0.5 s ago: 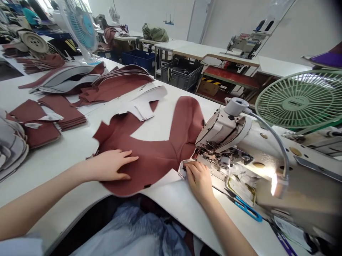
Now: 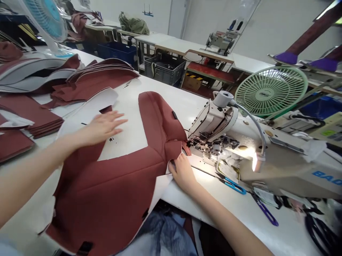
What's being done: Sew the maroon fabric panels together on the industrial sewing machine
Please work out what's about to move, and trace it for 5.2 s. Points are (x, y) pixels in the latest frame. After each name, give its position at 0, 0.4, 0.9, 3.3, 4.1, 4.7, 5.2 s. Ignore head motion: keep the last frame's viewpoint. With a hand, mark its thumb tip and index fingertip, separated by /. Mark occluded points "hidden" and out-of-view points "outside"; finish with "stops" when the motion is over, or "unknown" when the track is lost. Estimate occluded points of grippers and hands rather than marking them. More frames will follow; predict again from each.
large sewn maroon cover: (115, 185) (120, 185) (111, 207) (124, 191) (108, 202) (135, 196) outside
left hand: (121, 129)/(125, 121) (164, 132)/(167, 122) (147, 161)/(154, 147) (132, 135)/(129, 135) unknown
right hand: (170, 163)/(169, 161) (169, 177)/(165, 173) (167, 161)/(169, 148) (183, 177)/(172, 163) (160, 194)/(163, 170) (141, 190)/(142, 162) unknown

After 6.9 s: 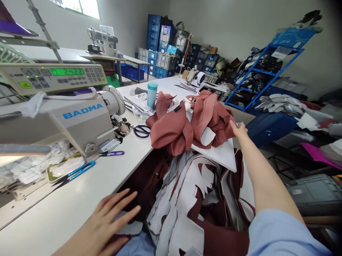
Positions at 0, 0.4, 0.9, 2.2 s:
bunch of maroon fabric pieces: (203, 119) (198, 119) (188, 107) (182, 118)
right hand: (227, 121)/(239, 122) (202, 121)/(221, 112) (196, 98)/(200, 84) (193, 109)/(194, 98)

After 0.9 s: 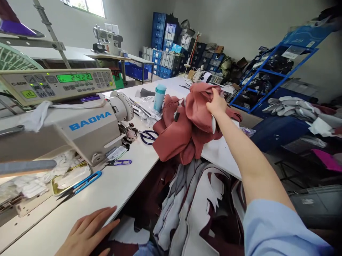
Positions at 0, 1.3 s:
bunch of maroon fabric pieces: (199, 114) (191, 125)
right hand: (207, 105)/(213, 90) (205, 116)/(205, 105)

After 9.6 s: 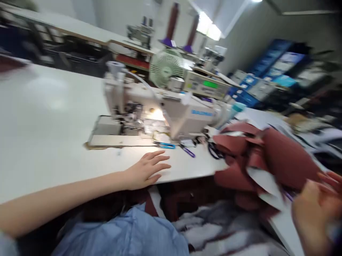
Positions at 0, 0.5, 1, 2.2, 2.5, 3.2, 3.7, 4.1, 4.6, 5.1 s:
curved maroon panel with gray edge: hidden hidden outside (72, 126) (73, 123) (97, 107) stops
short gray-backed fabric panel: hidden outside outside outside hidden (67, 132) (82, 128) (80, 126) (81, 126) (82, 125)
left hand: (159, 173)/(169, 168) outside outside outside outside (109, 140)/(116, 133) (112, 139)/(123, 135) (112, 137)/(122, 132) stops

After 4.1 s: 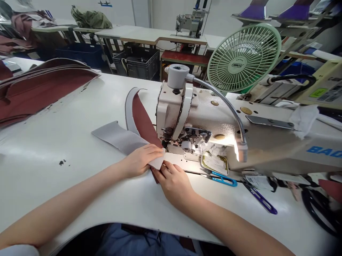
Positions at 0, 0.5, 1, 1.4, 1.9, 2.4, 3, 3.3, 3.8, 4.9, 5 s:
curved maroon panel with gray edge: (142, 121) (142, 122) (141, 120) (141, 120) (141, 118) (141, 114) (145, 105) (148, 102) (151, 101) stops
short gray-backed fabric panel: (126, 140) (127, 139) (128, 138) (129, 137) (128, 137) (130, 133) (135, 126) (139, 125) (138, 121) stops
left hand: (153, 160)/(165, 155) (153, 159)/(165, 157) (154, 156)/(165, 153) (154, 156)/(165, 153) (155, 155)/(165, 154) (154, 153)/(165, 151) (159, 152)/(163, 154) (160, 149)/(161, 153) unknown
right hand: (158, 175)/(155, 171) (160, 173)/(157, 171) (163, 169)/(159, 165) (163, 169)/(159, 165) (163, 170)/(159, 167) (168, 168)/(166, 173) (165, 165)/(161, 160) (166, 161)/(161, 156) (165, 158)/(162, 149) (197, 151)/(197, 153) (188, 154)/(188, 157)

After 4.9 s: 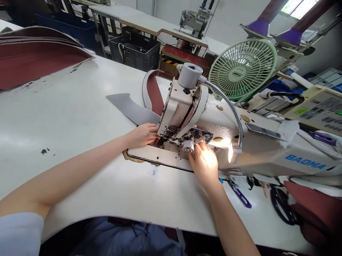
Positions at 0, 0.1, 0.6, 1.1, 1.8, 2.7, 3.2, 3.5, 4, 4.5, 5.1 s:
curved maroon panel with gray edge: (153, 95) (153, 97) (133, 118) (134, 113) (137, 112) (138, 111) (138, 110) (141, 107) (145, 106) (147, 105) (153, 98)
short gray-backed fabric panel: (135, 112) (134, 113) (107, 137) (116, 131) (116, 134) (120, 130) (119, 130) (124, 126) (129, 124) (130, 124) (138, 114)
small white label: hidden (184, 154) (154, 160) (155, 154) (156, 153) (157, 153) (155, 149) (157, 143) (159, 144) (160, 148) (158, 141)
left hand: (157, 138)/(158, 140) (156, 136)/(157, 137) (132, 163)/(137, 161) (142, 156)/(150, 151) (143, 157)/(150, 154) (145, 161)/(155, 156) (142, 161)/(154, 151) (148, 152)/(157, 146) (150, 151)/(159, 146) (149, 152)/(159, 148) (156, 141)/(159, 138)
right hand: (192, 151)/(192, 152) (184, 153)/(183, 156) (156, 160)/(154, 159) (156, 158)/(152, 153) (156, 157)/(154, 152) (164, 158)/(160, 156) (157, 160)/(150, 156) (160, 156)/(154, 149) (163, 154)/(157, 148) (161, 161)/(157, 159) (164, 155)/(160, 145)

